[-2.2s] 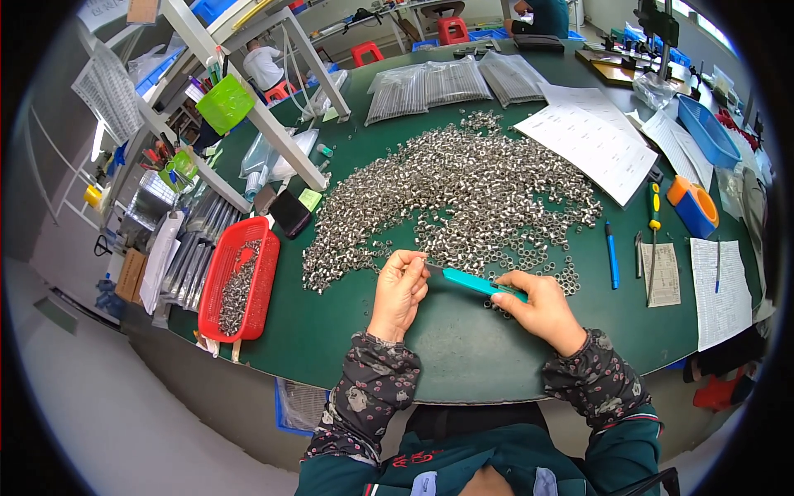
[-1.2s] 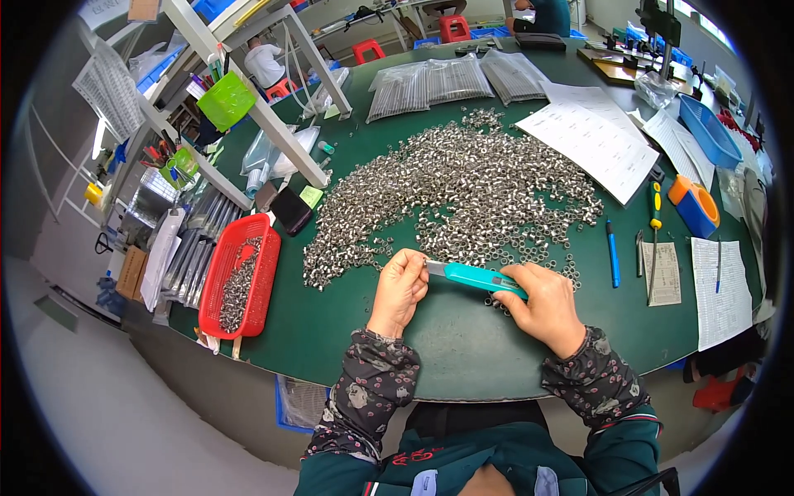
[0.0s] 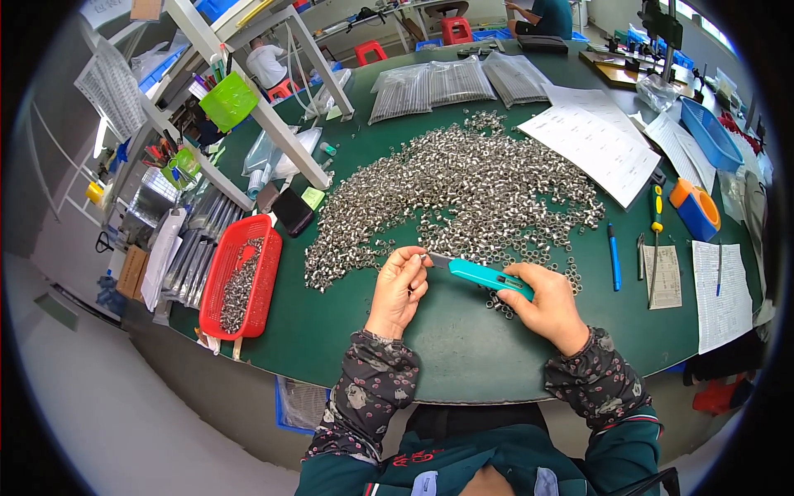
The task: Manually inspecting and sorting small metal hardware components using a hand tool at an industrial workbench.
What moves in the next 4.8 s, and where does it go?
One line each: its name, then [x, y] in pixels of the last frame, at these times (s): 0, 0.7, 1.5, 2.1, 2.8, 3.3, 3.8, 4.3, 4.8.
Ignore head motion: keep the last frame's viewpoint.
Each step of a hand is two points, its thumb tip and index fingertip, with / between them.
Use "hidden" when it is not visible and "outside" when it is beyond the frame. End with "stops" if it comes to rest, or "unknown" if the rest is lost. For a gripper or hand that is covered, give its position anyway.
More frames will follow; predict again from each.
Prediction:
handful of small metal rings: [422, 257] [424, 261] [429, 261] [415, 265] [426, 264] [426, 265] [424, 267] [424, 275] [430, 284]
left hand: [415, 257]/[421, 250] [417, 259]/[427, 255] [431, 267]/[427, 259] [409, 258]/[414, 255] [419, 257]/[427, 262] [416, 254]/[427, 265] [416, 254]/[424, 268] [421, 261]/[420, 278] [431, 269]/[422, 288]

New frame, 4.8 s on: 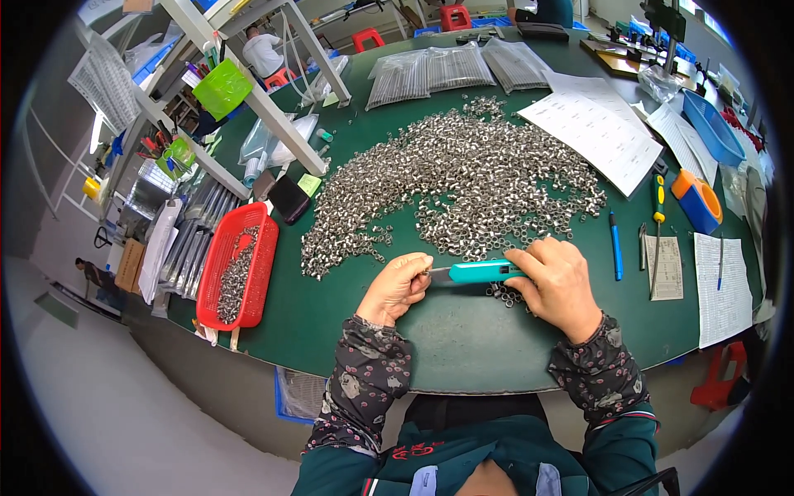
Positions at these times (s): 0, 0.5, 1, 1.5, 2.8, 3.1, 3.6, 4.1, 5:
teal utility knife: [480, 272] [483, 266] [482, 263] [482, 269] [466, 283] [480, 269] [480, 266] [478, 271] [478, 262]
handful of small metal rings: [428, 270] [432, 271] [420, 244] [422, 248] [403, 238] [409, 240] [418, 241] stops
left hand: [429, 255]/[419, 275] [432, 259]/[425, 274] [413, 245]/[416, 238] [419, 248]/[422, 240] [394, 234]/[404, 235] [401, 238]/[407, 232] [412, 244]/[416, 236] [419, 249]/[424, 242] [412, 244]/[421, 245]
right hand: [513, 283]/[516, 262] [518, 275]/[517, 252] [504, 281]/[509, 259] [502, 283]/[504, 267] [503, 298]/[502, 276] [506, 287]/[510, 263] [503, 285]/[508, 264] [500, 289]/[502, 274] [503, 283]/[508, 262]

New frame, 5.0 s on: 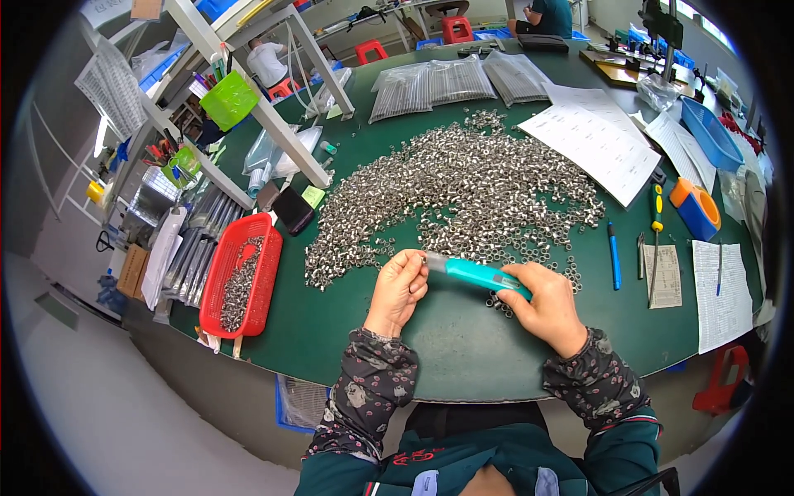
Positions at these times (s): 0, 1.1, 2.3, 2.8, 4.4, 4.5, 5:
teal utility knife: [480, 274] [481, 280] [484, 275] [492, 258] [479, 279] stops
right hand: [504, 295]/[509, 274] [502, 299]/[504, 282] [505, 293]/[507, 277] [512, 281]/[517, 263] [501, 295]/[503, 277] stops

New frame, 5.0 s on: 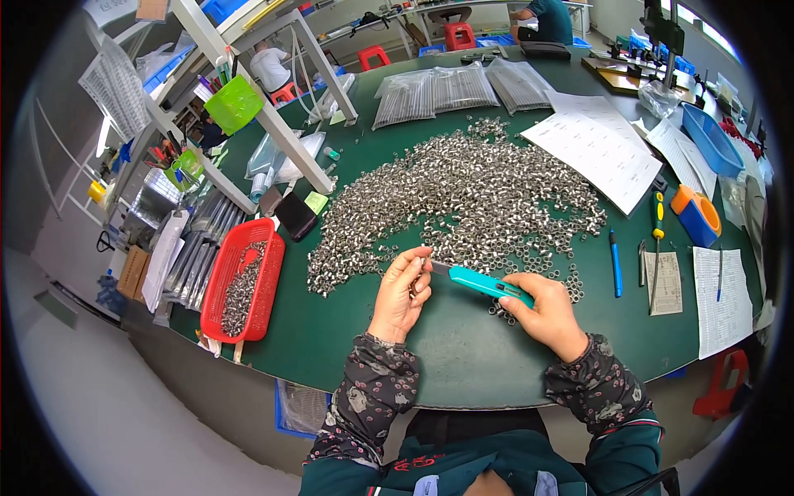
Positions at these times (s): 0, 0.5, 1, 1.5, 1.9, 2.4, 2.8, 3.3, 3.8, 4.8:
teal utility knife: [484, 284] [481, 287] [481, 289] [481, 288] [481, 288] [481, 288] [483, 288] [489, 274] [485, 286] [491, 269]
handful of small metal rings: [423, 260] [425, 263] [427, 268] [427, 272] [426, 274] [427, 275] [431, 282] [428, 264] stops
left hand: [416, 259]/[424, 255] [418, 261]/[425, 258] [418, 261]/[428, 264] [419, 260]/[427, 269] [418, 259]/[427, 272] [421, 262]/[427, 276] [429, 268]/[427, 284] [417, 260]/[426, 266] [422, 265]/[424, 258] [417, 263]/[424, 259]
right hand: [504, 301]/[507, 282] [501, 305]/[502, 288] [501, 304]/[504, 288] [504, 304]/[506, 285] [504, 304]/[507, 285] [507, 303]/[510, 284] [515, 300]/[516, 279] [516, 294]/[519, 270] [504, 304]/[505, 290] [518, 288]/[524, 266]

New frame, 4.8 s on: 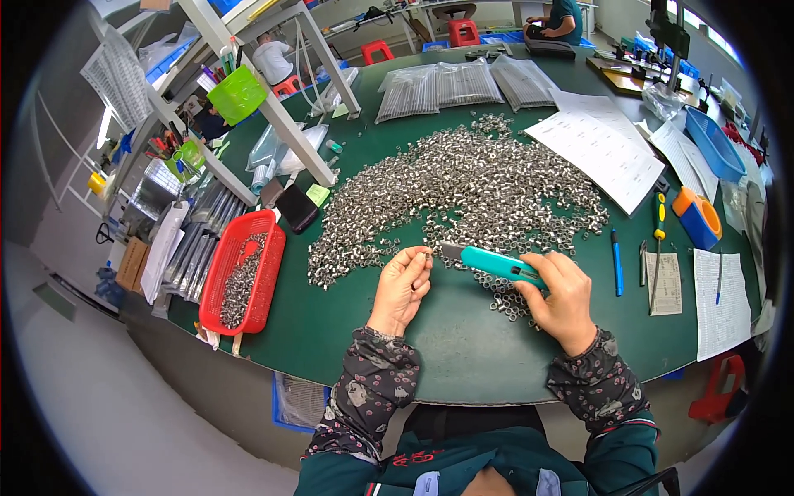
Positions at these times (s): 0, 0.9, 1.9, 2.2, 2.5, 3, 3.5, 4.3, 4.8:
teal utility knife: [495, 264] [487, 281] [492, 268] [488, 278] [487, 281] [486, 279] [490, 281] [503, 260] [498, 262]
handful of small metal rings: [427, 255] [425, 255] [428, 256] [429, 258] [432, 258] [432, 262] [433, 261] [420, 269] [410, 267]
left hand: [420, 256]/[427, 252] [418, 254]/[424, 251] [420, 256]/[427, 252] [424, 260]/[428, 250] [428, 261]/[431, 252] [427, 259]/[434, 259] [427, 258]/[434, 255] [418, 255]/[425, 258] [446, 268]/[442, 265]
right hand: [521, 284]/[528, 262] [506, 301]/[511, 284] [514, 290]/[522, 270] [509, 296]/[515, 278] [507, 299]/[513, 284] [509, 299]/[517, 280] [510, 299]/[513, 285] [522, 280]/[530, 260] [519, 282]/[527, 262]

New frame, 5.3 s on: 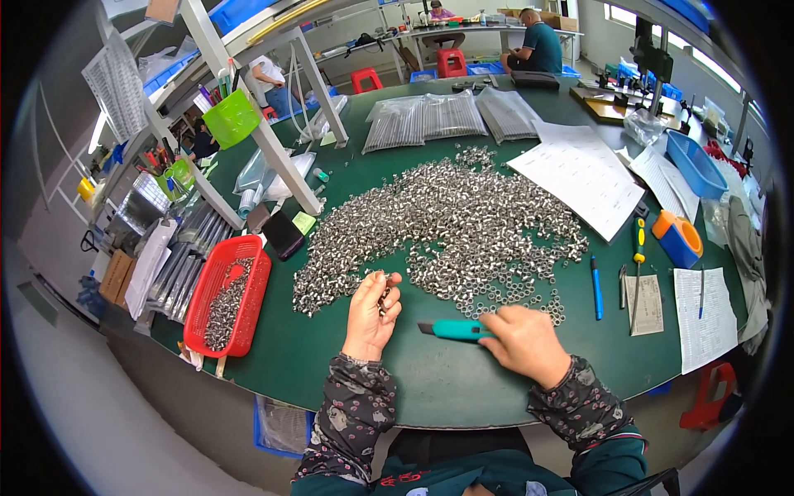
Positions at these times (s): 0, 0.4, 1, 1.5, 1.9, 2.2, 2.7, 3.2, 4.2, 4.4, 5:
teal utility knife: [469, 330] [469, 310] stops
handful of small metal rings: [383, 295] [387, 287] [414, 288] [415, 293] [416, 295] [418, 296] [415, 290] [416, 290] [414, 296] [413, 297] [397, 300]
left hand: [379, 277]/[381, 278] [381, 277]/[389, 274] [407, 287]/[412, 281] [412, 288]/[416, 285] [409, 292]/[417, 290] [412, 291]/[419, 290] [406, 285]/[415, 285] [407, 288]/[416, 285] [407, 284]/[415, 294] [407, 285]/[414, 295] [395, 278]/[403, 297]
right hand: [488, 343]/[489, 326] [491, 328]/[497, 306] [487, 327]/[489, 312] [489, 324]/[492, 308] [494, 323]/[497, 302] [496, 316]/[500, 296] [492, 324]/[496, 307] [489, 325]/[493, 309] [493, 324]/[496, 303] stops

